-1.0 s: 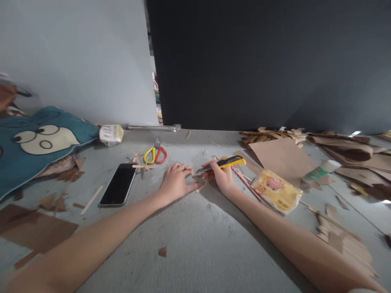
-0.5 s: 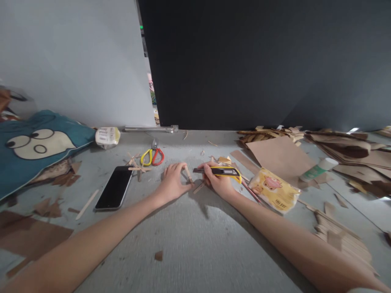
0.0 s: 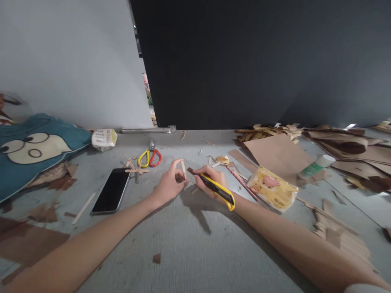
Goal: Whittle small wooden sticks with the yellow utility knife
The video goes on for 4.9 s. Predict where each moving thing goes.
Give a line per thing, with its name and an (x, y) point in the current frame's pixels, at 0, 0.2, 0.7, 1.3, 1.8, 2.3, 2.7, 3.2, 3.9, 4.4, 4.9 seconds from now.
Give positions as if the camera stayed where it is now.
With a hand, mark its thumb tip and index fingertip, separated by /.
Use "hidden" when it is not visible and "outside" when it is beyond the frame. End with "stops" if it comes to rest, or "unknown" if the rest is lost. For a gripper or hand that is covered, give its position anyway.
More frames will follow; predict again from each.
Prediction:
yellow and black utility knife: (213, 186) (212, 188) (213, 188) (215, 178) (202, 188) (203, 190) (213, 185) (210, 191) (208, 193) (208, 192) (207, 196)
left hand: (189, 180)/(184, 161) (188, 178)/(182, 160) (189, 179)/(182, 160) (187, 178)/(183, 157) (189, 178)/(185, 158) (189, 182)/(189, 162) (188, 174)/(179, 158) (189, 175)/(181, 158) (189, 174)/(182, 161) (188, 175)/(188, 168) (187, 176)/(189, 170)
right hand: (196, 177)/(195, 175) (195, 179)/(193, 177) (193, 181)/(192, 178) (192, 174)/(193, 176) (189, 176)/(189, 176) (189, 177)/(189, 178) (197, 178)/(189, 172) (195, 182)/(185, 177) stops

